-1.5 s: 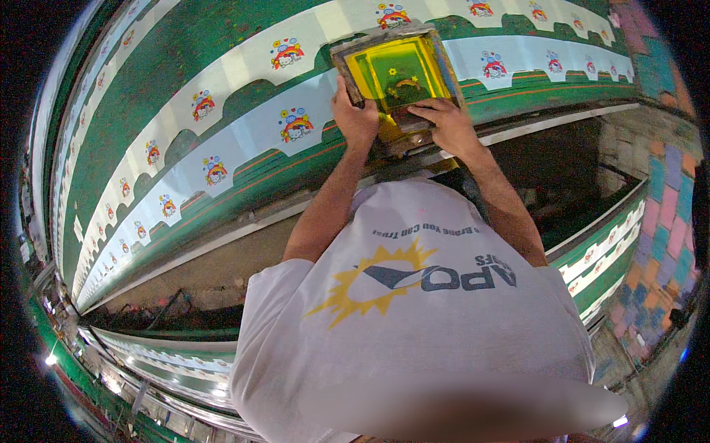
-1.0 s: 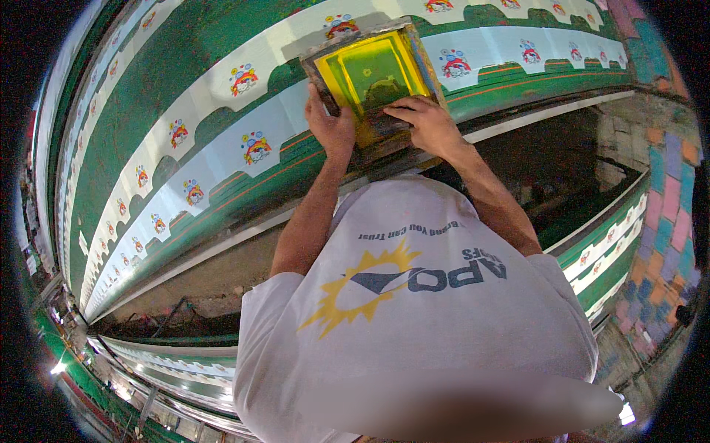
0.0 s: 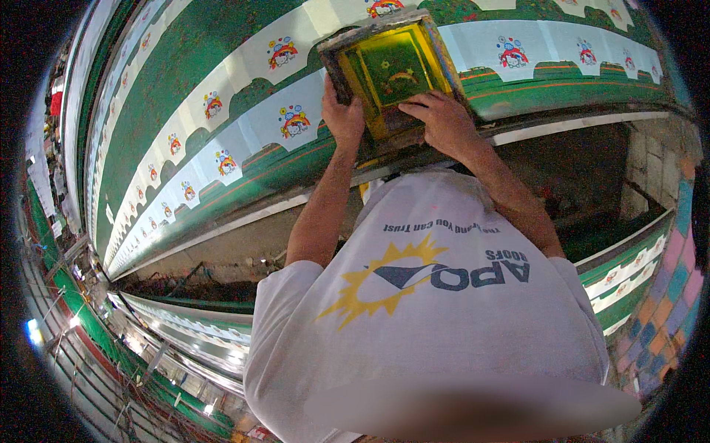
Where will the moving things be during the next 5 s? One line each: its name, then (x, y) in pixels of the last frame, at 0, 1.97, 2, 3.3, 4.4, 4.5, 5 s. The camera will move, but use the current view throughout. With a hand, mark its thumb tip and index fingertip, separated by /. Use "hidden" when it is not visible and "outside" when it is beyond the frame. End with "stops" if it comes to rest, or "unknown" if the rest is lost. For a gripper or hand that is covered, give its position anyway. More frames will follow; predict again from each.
wooden screen-printing frame with yellow ink: (395, 80) (423, 71) (430, 70) (492, 51) stops
small wooden-handled squeegee: (404, 114) (439, 105) (445, 103) (509, 80) (491, 61) (499, 82) (507, 49)
left hand: (358, 96)/(330, 73) (389, 89)/(355, 64) (396, 87)/(363, 61) (462, 61)/(438, 35) (451, 58)/(437, 35) stops
right hand: (427, 125)/(403, 106) (462, 116)/(436, 96) (469, 115)/(443, 94) (526, 92)/(507, 74) (508, 64)/(485, 50) (517, 86)/(495, 71) (525, 53)/(505, 34)

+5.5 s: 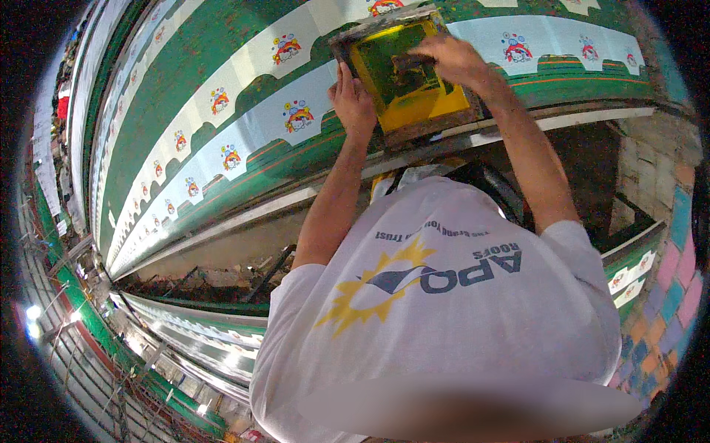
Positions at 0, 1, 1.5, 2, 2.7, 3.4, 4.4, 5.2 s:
wooden screen-printing frame with yellow ink: (406, 73) (410, 75) (406, 72) (429, 60) (494, 48) (495, 50) (503, 53) (563, 44)
small wooden-handled squeegee: (414, 61) (401, 33) (424, 104) (442, 97) (512, 76) (512, 81) (517, 72) (572, 79)
left hand: (357, 81)/(343, 63) (365, 79)/(352, 61) (368, 77)/(349, 62) (393, 78)/(360, 54) (463, 54)/(443, 28) (466, 57)/(441, 31) (477, 60)/(451, 32) (536, 52)/(520, 18)
right hand: (440, 61)/(412, 50) (418, 38)/(394, 29) (451, 111)/(422, 95) (469, 109)/(442, 90) (530, 90)/(513, 71) (531, 90)/(512, 71) (534, 78)/(513, 61) (587, 91)/(572, 70)

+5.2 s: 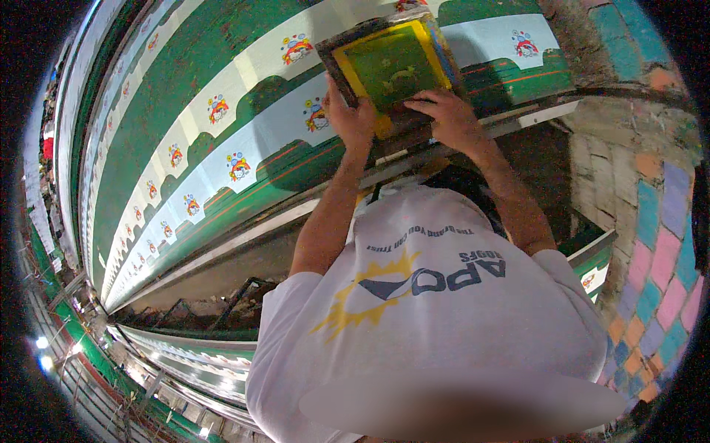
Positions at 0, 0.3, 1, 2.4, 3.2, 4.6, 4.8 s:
wooden screen-printing frame with yellow ink: (392, 75) (419, 64) (414, 67) (424, 68) (505, 46) (497, 53) (502, 55)
small wooden-handled squeegee: (409, 114) (438, 102) (433, 103) (441, 97) (521, 76) (501, 24) (505, 23)
left hand: (360, 100)/(326, 74) (389, 84)/(361, 59) (382, 88)/(358, 60) (391, 87)/(364, 65) (478, 58)/(457, 29) (469, 58)/(448, 33) (473, 60)/(453, 34)
right hand: (436, 119)/(406, 104) (461, 109)/(435, 91) (451, 110)/(432, 95) (462, 108)/(437, 91) (536, 88)/(519, 69) (505, 29)/(491, 16) (509, 31)/(496, 19)

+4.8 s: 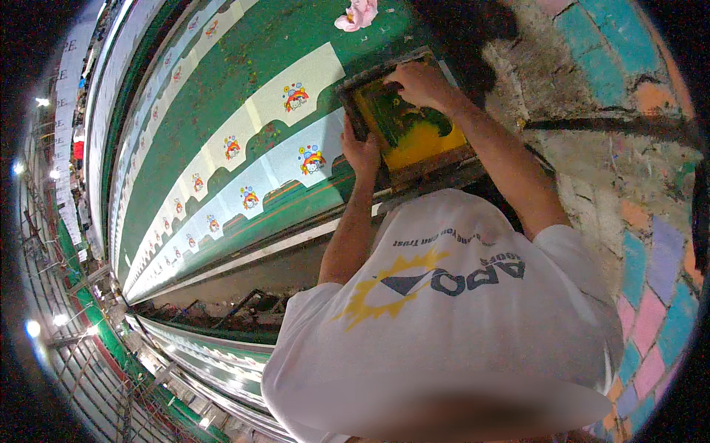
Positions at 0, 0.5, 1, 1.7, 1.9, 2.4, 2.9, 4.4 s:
wooden screen-printing frame with yellow ink: (408, 117) (407, 112) (400, 111) (439, 91) (435, 81) outside outside outside
small wooden-handled squeegee: (401, 84) (421, 138) (421, 139) (478, 104) (473, 87) outside outside outside
left hand: (373, 132)/(349, 111) (379, 129)/(352, 110) (367, 137)/(338, 115) (420, 138)/(378, 129) (420, 130)/(375, 128) (370, 44)/(327, 57) (368, 13)/(333, 37) outside
right hand: (404, 93)/(390, 82) (442, 145)/(418, 130) (435, 149)/(431, 126) (493, 106)/(480, 86) (490, 87)/(473, 68) outside outside outside

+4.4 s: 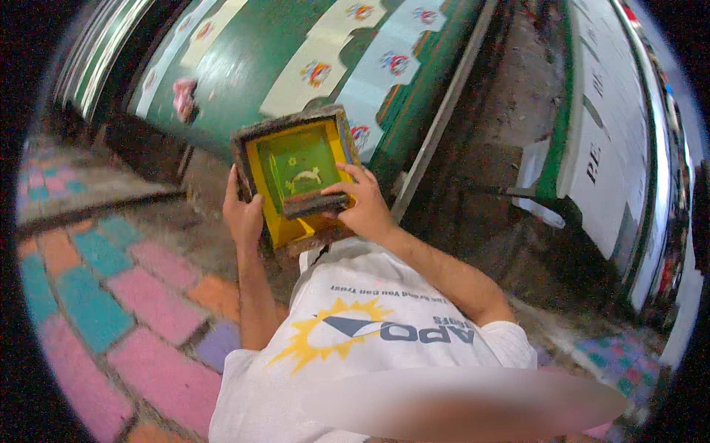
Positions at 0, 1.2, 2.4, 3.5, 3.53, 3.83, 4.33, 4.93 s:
wooden screen-printing frame with yellow ink: (297, 177) (348, 150) (349, 149) (358, 147) (358, 146) (352, 139) (389, 71) (384, 84)
small wooden-handled squeegee: (315, 204) (377, 153) (380, 153) (370, 147) (377, 149) (381, 151) (419, 80) (413, 77)
left hand: (255, 193)/(235, 164) (330, 184)/(295, 185) (336, 180)/(301, 182) (340, 173)/(309, 176) (339, 174)/(309, 177) (337, 176)/(304, 178) (376, 105)/(342, 102) (373, 109)/(339, 107)
right hand: (327, 214)/(325, 192) (397, 144)/(375, 136) (397, 144)/(373, 146) (383, 141)/(360, 140) (389, 144)/(366, 143) (400, 145)/(377, 146) (442, 80)/(416, 74) (427, 78)/(410, 73)

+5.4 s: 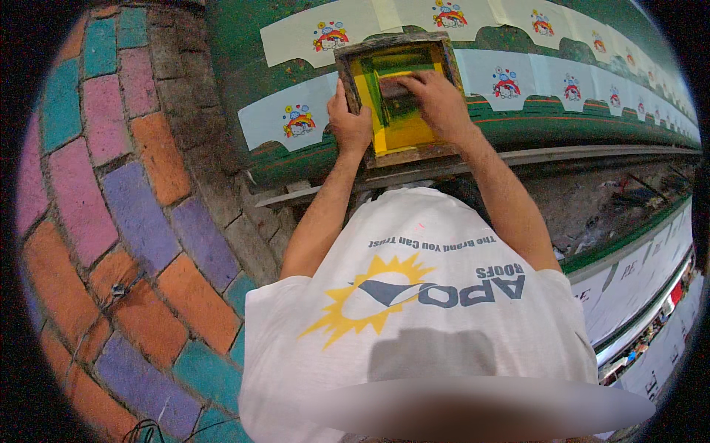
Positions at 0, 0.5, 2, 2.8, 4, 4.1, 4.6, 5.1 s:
wooden screen-printing frame with yellow ink: (401, 97) (407, 98) (482, 85) (484, 86) (501, 86) (511, 85) (563, 88) (545, 87)
small wooden-handled squeegee: (401, 85) (404, 63) (502, 117) (491, 68) (510, 114) (521, 114) (571, 115) (567, 113)
left hand: (363, 106)/(337, 80) (369, 103)/(343, 77) (447, 91)/(424, 60) (454, 90)/(431, 61) (468, 94)/(436, 61) (477, 96)/(447, 61) (534, 94)/(510, 59) (527, 92)/(507, 60)
right hand: (421, 101)/(403, 79) (418, 72)/(402, 56) (514, 138)/(505, 109) (505, 83)/(494, 62) (527, 135)/(512, 107) (536, 135)/(523, 108) (580, 132)/(574, 109) (572, 128)/(569, 110)

